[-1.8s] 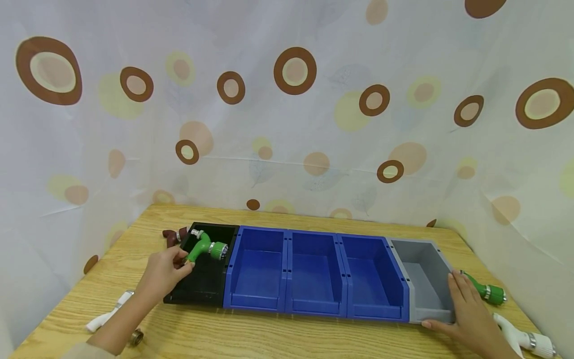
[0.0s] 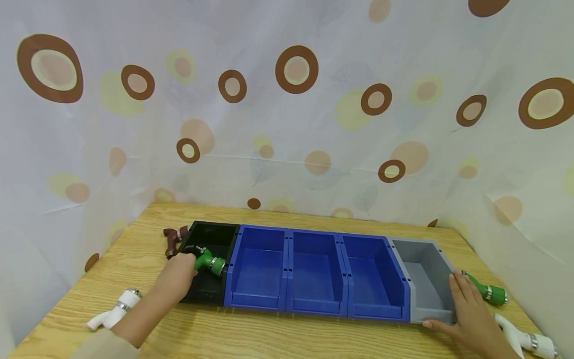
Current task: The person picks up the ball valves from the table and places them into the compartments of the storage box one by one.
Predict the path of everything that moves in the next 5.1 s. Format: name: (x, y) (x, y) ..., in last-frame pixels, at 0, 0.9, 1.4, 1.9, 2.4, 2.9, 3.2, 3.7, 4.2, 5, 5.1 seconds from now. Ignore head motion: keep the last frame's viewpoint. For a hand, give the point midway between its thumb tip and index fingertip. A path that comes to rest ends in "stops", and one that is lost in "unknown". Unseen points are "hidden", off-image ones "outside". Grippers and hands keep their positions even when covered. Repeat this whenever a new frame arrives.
left hand: (207, 268) (207, 270) (208, 270) (214, 256) (202, 240) (184, 238) (182, 241) (184, 249) (182, 249) (182, 255) (180, 256)

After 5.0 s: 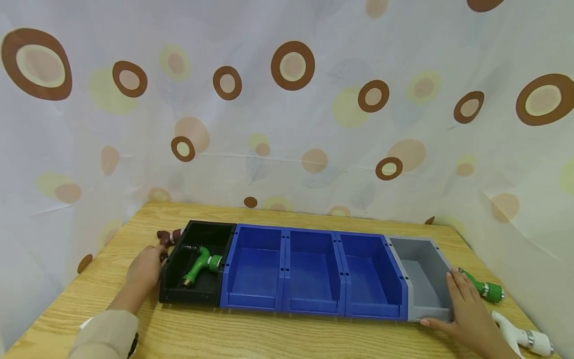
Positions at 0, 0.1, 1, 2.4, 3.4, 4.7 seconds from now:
dark red-brown ball valve faucet: (166, 238) (165, 241) (163, 244) (157, 241) (153, 231) (175, 222)
left hand: (177, 255) (176, 256) (171, 263) (165, 253) (160, 246) (179, 239)

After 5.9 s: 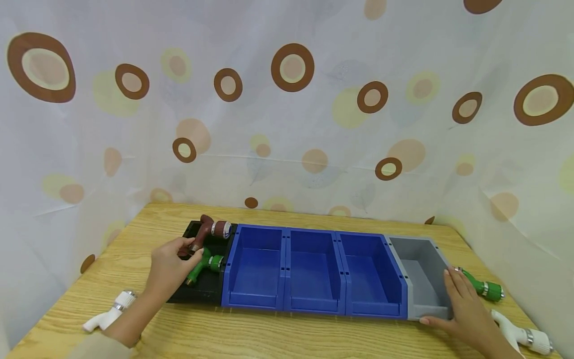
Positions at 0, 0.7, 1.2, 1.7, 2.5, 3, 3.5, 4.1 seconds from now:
dark red-brown ball valve faucet: (208, 226) (224, 232) (235, 237) (241, 239) (250, 242) (253, 245) (255, 249) (257, 253)
left hand: (210, 244) (223, 249) (234, 253) (240, 255) (251, 258) (257, 260) (261, 261) (263, 268)

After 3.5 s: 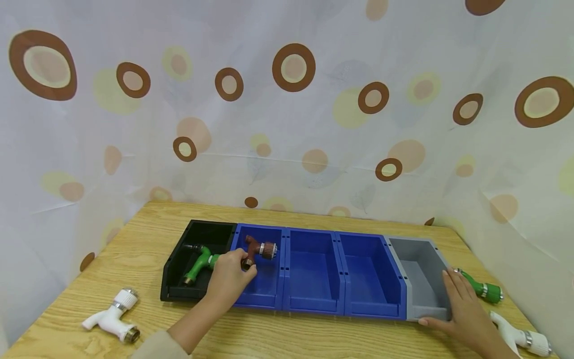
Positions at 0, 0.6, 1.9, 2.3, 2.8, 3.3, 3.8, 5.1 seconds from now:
dark red-brown ball valve faucet: (255, 248) (256, 253) (257, 261) stops
left hand: (260, 261) (262, 267) (263, 273) (261, 271) (261, 271) (269, 269) (266, 268) (234, 274)

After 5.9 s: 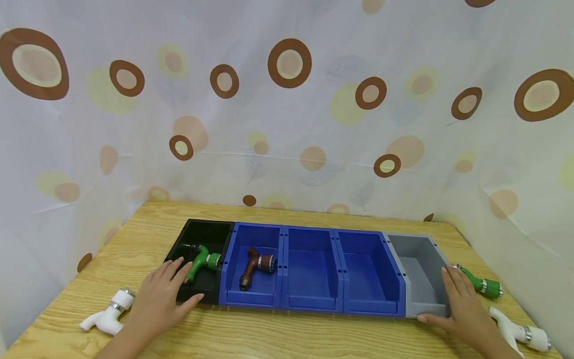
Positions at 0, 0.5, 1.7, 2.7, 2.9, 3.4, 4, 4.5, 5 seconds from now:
white ball valve faucet: (109, 316) (109, 316) (109, 316) (120, 294) (122, 294) (119, 299) (118, 298) (121, 296) (121, 291)
left hand: (208, 276) (192, 280) (155, 311) (154, 298) (151, 301) (147, 323) (148, 322) (144, 321) (132, 315)

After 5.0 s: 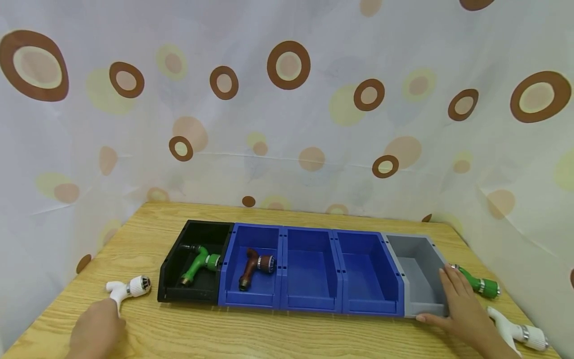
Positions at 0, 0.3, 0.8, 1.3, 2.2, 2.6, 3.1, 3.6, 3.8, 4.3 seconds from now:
white ball valve faucet: (121, 291) (122, 289) (122, 278) (118, 267) (134, 259) (143, 256) (159, 254) (182, 251) (193, 250) (211, 248)
left hand: (132, 316) (130, 313) (130, 302) (126, 296) (141, 283) (148, 280) (163, 277) (186, 273) (197, 270) (214, 268)

